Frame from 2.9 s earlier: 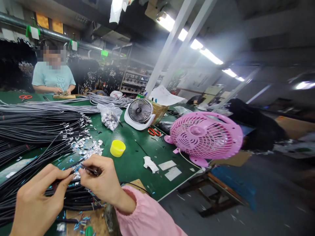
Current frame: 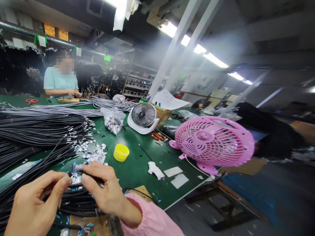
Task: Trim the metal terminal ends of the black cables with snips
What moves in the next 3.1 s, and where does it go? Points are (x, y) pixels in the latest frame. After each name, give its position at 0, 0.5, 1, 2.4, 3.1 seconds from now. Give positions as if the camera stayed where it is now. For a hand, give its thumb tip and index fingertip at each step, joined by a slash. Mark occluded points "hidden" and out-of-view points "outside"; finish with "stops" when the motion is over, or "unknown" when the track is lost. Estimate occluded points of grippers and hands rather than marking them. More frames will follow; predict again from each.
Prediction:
small dark snips: (96, 179) (98, 174) (101, 178) (103, 166) (100, 173)
black cable: (52, 189) (49, 189) (59, 188) (57, 184) (57, 185)
left hand: (70, 180)/(65, 192) (73, 176)/(69, 186) (85, 178)/(74, 197) (83, 177)/(74, 187) (84, 176)/(73, 189)
right hand: (77, 178)/(74, 182) (79, 171)/(79, 181) (78, 174)/(80, 183) (83, 164)/(84, 167) (79, 172)/(81, 182)

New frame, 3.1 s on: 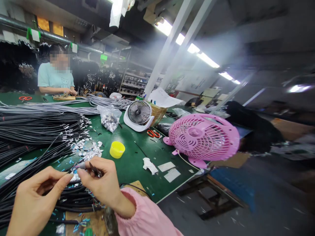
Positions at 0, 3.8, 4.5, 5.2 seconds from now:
small dark snips: (95, 170) (94, 176) (95, 178) (84, 190)
black cable: (52, 183) (52, 184) (45, 188) (50, 189)
right hand: (75, 169)/(77, 179) (74, 171)/(71, 180) (76, 172)/(71, 174) (82, 173)/(74, 174)

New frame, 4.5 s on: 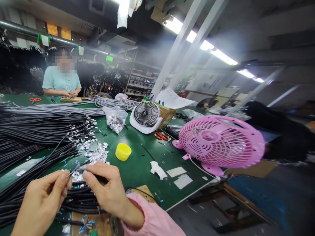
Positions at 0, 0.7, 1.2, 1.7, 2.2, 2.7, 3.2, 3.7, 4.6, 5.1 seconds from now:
small dark snips: (100, 179) (90, 191) (97, 172) (102, 174) (91, 201) (104, 169) (100, 178) (101, 178) (100, 175) (101, 174)
black cable: (53, 186) (57, 188) (60, 186) (59, 190) (63, 185) (59, 183) (59, 185) stops
left hand: (76, 171)/(70, 195) (74, 174)/(73, 182) (76, 177)/(75, 183) (78, 183)/(69, 200) (89, 176)/(79, 192) (80, 179)/(72, 186) (81, 177)/(75, 190) (85, 177)/(76, 191) (84, 178)/(76, 191) (86, 179)/(78, 191)
right hand: (82, 172)/(77, 174) (88, 174)/(80, 174) (73, 174)/(80, 176) (78, 178)/(89, 192) (79, 183)/(89, 194) (88, 163)/(96, 173) (82, 174)/(77, 175) (82, 176)/(76, 174) (85, 175)/(96, 184) (83, 176)/(95, 184)

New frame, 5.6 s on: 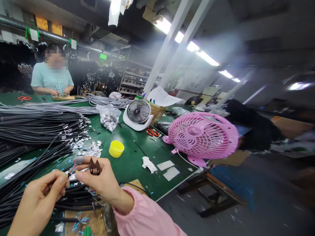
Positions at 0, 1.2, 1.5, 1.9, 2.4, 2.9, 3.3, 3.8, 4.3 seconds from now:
small dark snips: (94, 168) (100, 149) (92, 159) (98, 161) (94, 161) (96, 167) (96, 167) (101, 165) (101, 169)
black cable: hidden (29, 156) (55, 155) (60, 171) (57, 172) (60, 172) (49, 173) (60, 178) (64, 180)
left hand: (75, 175)/(67, 192) (40, 150)/(37, 150) (68, 149)/(70, 149) (70, 163)/(76, 152) (69, 164)/(72, 160) (71, 166)/(72, 164) (74, 163)/(69, 175) (76, 166)/(77, 179) (82, 173)/(82, 178)
right hand: (66, 178)/(68, 163) (87, 146)/(79, 147) (77, 157)/(74, 160) (77, 159)/(77, 165) (79, 159)/(74, 153) (79, 162)/(81, 174) (79, 165)/(79, 173) (84, 169)/(92, 178) (78, 169)/(79, 170)

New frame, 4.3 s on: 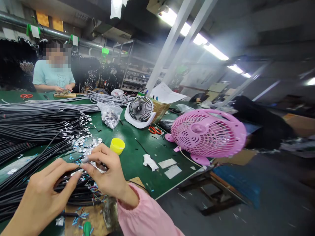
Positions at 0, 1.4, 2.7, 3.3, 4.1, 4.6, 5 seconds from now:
small dark snips: (100, 167) (91, 172) (96, 169) (96, 169) (89, 171) (98, 155) (120, 141)
black cable: (63, 176) (57, 176) (54, 176) (52, 176) (53, 182) (57, 176) (43, 182)
left hand: (81, 170)/(82, 175) (70, 166)/(73, 172) (64, 169)/(67, 170) unknown
right hand: (78, 166)/(79, 166) (78, 172)/(82, 181) (77, 162)/(82, 181) (79, 163)/(86, 177) (68, 171)/(75, 174) (73, 162)/(83, 172) (95, 142)/(101, 155)

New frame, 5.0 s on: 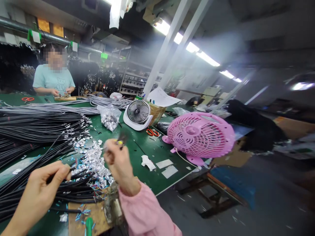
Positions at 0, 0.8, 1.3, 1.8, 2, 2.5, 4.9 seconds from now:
small dark snips: (121, 142) (118, 147) (99, 166) (91, 161) (101, 159) (97, 167) (94, 171)
black cable: (52, 178) (54, 181) (58, 179) (57, 181) (57, 180) (60, 179) (52, 178)
left hand: (78, 161)/(68, 186) (71, 167)/(68, 185) (72, 174)/(69, 183) (74, 166)/(68, 190) (72, 164)/(68, 189) (73, 169)/(72, 189) unknown
right hand: (98, 142)/(103, 155) (102, 140)/(101, 151) (83, 165)/(83, 171) (72, 173)/(76, 176) (77, 169)/(77, 170) (87, 166)/(86, 171) (74, 170)/(69, 170)

